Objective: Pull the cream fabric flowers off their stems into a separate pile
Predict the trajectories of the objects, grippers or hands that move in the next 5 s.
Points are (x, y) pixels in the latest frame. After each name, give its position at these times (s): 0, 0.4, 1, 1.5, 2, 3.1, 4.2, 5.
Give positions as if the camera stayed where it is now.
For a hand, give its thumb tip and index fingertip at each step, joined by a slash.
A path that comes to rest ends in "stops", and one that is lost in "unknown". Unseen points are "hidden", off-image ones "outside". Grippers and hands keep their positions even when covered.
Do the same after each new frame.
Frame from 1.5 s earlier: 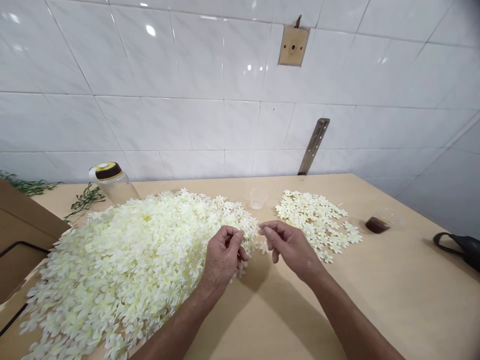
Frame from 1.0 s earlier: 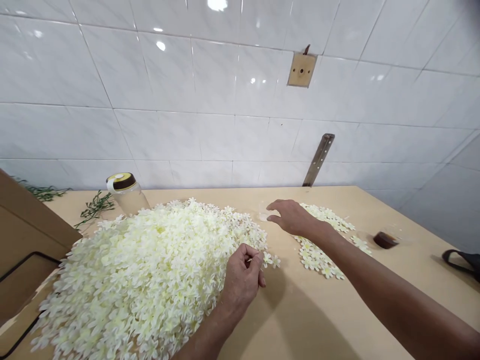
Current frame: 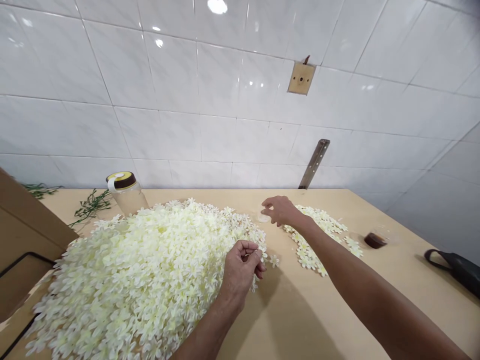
small cream fabric flower: (263, 255) (251, 243) (258, 249) (261, 251) (261, 256) (250, 245) (257, 260) (267, 253)
left hand: (263, 251)/(257, 250) (252, 239)/(249, 240) (257, 244)/(254, 247) (260, 242)/(260, 250) (261, 244)/(257, 253) (252, 236)/(248, 245) (258, 242)/(255, 250) (266, 248)/(260, 255)
right hand: (263, 212)/(263, 211) (271, 209)/(267, 214) (264, 250)/(265, 258) (266, 249)/(269, 265) (267, 258)/(266, 267) (269, 254)/(272, 261) (260, 264)/(261, 271) (272, 252)/(266, 261)

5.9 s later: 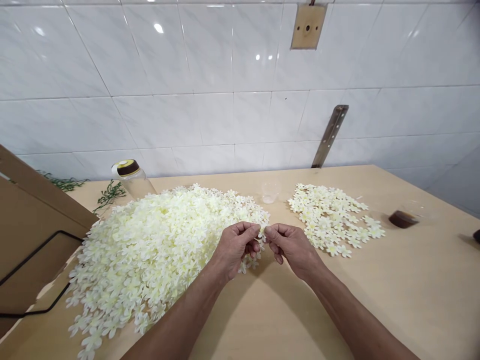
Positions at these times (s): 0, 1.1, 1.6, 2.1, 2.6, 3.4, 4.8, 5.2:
small cream fabric flower: (263, 234) (267, 229) (255, 231) (262, 233) (265, 234) (270, 235) (262, 232) (319, 236)
left hand: (263, 226)/(259, 235) (248, 217)/(245, 226) (249, 216)/(247, 228) (261, 228)/(258, 236) (256, 223)/(256, 233) (258, 222)/(253, 233) (265, 269)/(272, 271) (282, 268)/(285, 276)
right hand: (266, 229)/(268, 243) (270, 221)/(275, 240) (263, 231)/(259, 238) (267, 229)/(267, 241) (267, 228)/(276, 245) (271, 223)/(282, 245) (265, 229)/(262, 230) (325, 234)/(325, 243)

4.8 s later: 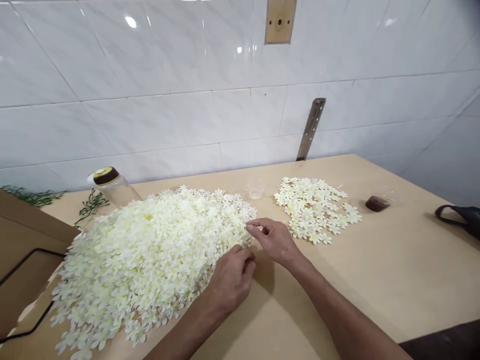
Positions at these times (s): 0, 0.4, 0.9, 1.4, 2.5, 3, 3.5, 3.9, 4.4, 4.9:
small cream fabric flower: (247, 230) (300, 228) hidden hidden hidden hidden hidden hidden hidden hidden
small cream fabric flower: hidden hidden hidden (297, 226) (307, 228) (287, 231) (282, 235) (277, 232) (281, 235) (278, 240)
left hand: (251, 265)/(258, 266) (266, 262)/(269, 270) (302, 235)/(303, 233) (297, 236)/(298, 224) (309, 223)/(304, 235) (287, 224)/(282, 238) (282, 230)/(276, 242) (275, 233)/(276, 243) (271, 233)/(274, 243) (278, 235)/(277, 249)
right hand: (249, 227)/(247, 227) (304, 226)/(306, 234) (321, 243)/(317, 246) (328, 230)/(322, 230) (314, 225)/(310, 235) (287, 234)/(280, 224) (284, 237)/(283, 250) (275, 237)/(270, 225) (285, 235)/(278, 240) (282, 245)/(268, 231)

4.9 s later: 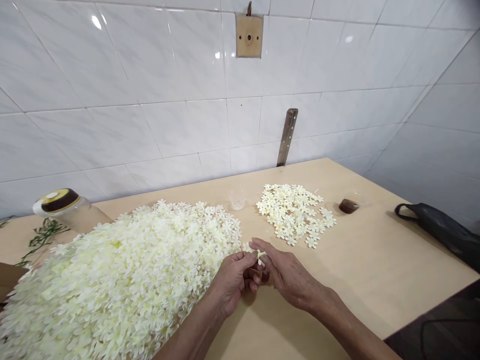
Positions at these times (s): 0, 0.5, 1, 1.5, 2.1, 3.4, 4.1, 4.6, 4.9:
small cream fabric flower: (259, 256) (260, 252) (258, 252) (254, 259) (268, 245) (286, 208) (252, 228) (245, 233) (243, 235)
left hand: (259, 251)/(258, 265) (257, 247)/(253, 259) (254, 249)/(256, 261) (253, 250)/(253, 265) (256, 267)/(256, 276) (269, 270)/(271, 277) (244, 227)/(250, 236) (243, 230)/(244, 233) (245, 233)/(243, 231)
right hand: (263, 261)/(249, 248) (261, 259)/(251, 240) (264, 252)/(255, 255) (260, 264)/(247, 252) (268, 244)/(271, 259) (283, 207)/(282, 210) (257, 224)/(250, 225) (248, 230)/(247, 232) (246, 231)/(249, 242)

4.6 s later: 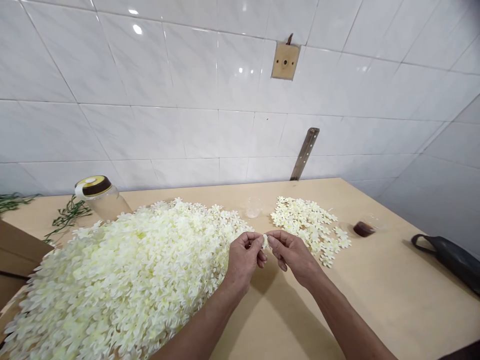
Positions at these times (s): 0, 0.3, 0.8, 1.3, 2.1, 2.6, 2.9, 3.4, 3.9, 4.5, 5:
small cream fabric flower: (265, 241) (263, 242) (266, 244) (276, 251) (265, 247) (266, 246) (264, 243) (266, 244) (267, 247) (267, 245) (239, 214)
left hand: (265, 237)/(264, 241) (266, 241)/(261, 239) (268, 240)/(264, 247) (274, 248)/(271, 256) (267, 241)/(264, 248) (268, 241)/(266, 249) (267, 242)/(267, 243) (268, 242)/(265, 245) (269, 243)/(267, 248) (269, 244)/(267, 249) (240, 216)/(236, 219)
right hand: (269, 238)/(265, 240) (268, 239)/(268, 250) (271, 239)/(271, 250) (278, 238)/(273, 243) (270, 246)/(269, 247) (271, 246)/(269, 243) (272, 245)/(268, 244) (272, 244)/(269, 246) (273, 243)/(271, 250) (276, 239)/(275, 249) unknown

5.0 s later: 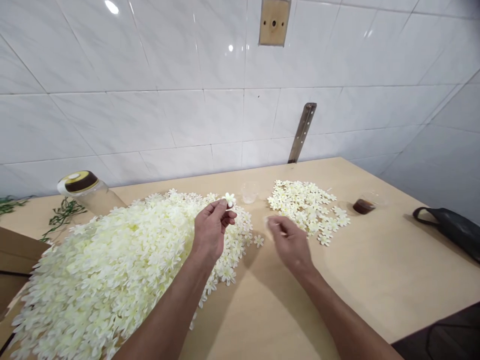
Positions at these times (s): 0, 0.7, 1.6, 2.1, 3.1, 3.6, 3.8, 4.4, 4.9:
small cream fabric flower: (229, 200) (260, 227) (263, 230) (264, 236) (264, 233) (257, 239) (262, 237) (255, 225) (260, 225)
small cream fabric flower: hidden (267, 228) (270, 226) (270, 223) (268, 231) (269, 234) (268, 239) (260, 235) (259, 239)
left hand: (230, 201)/(228, 205) (262, 225)/(261, 231) (260, 231)/(260, 235) (263, 233)/(263, 232) (264, 233)/(263, 241) (257, 223)/(261, 233) (264, 228)/(263, 237) (254, 220)/(253, 227) (255, 224)/(256, 231)

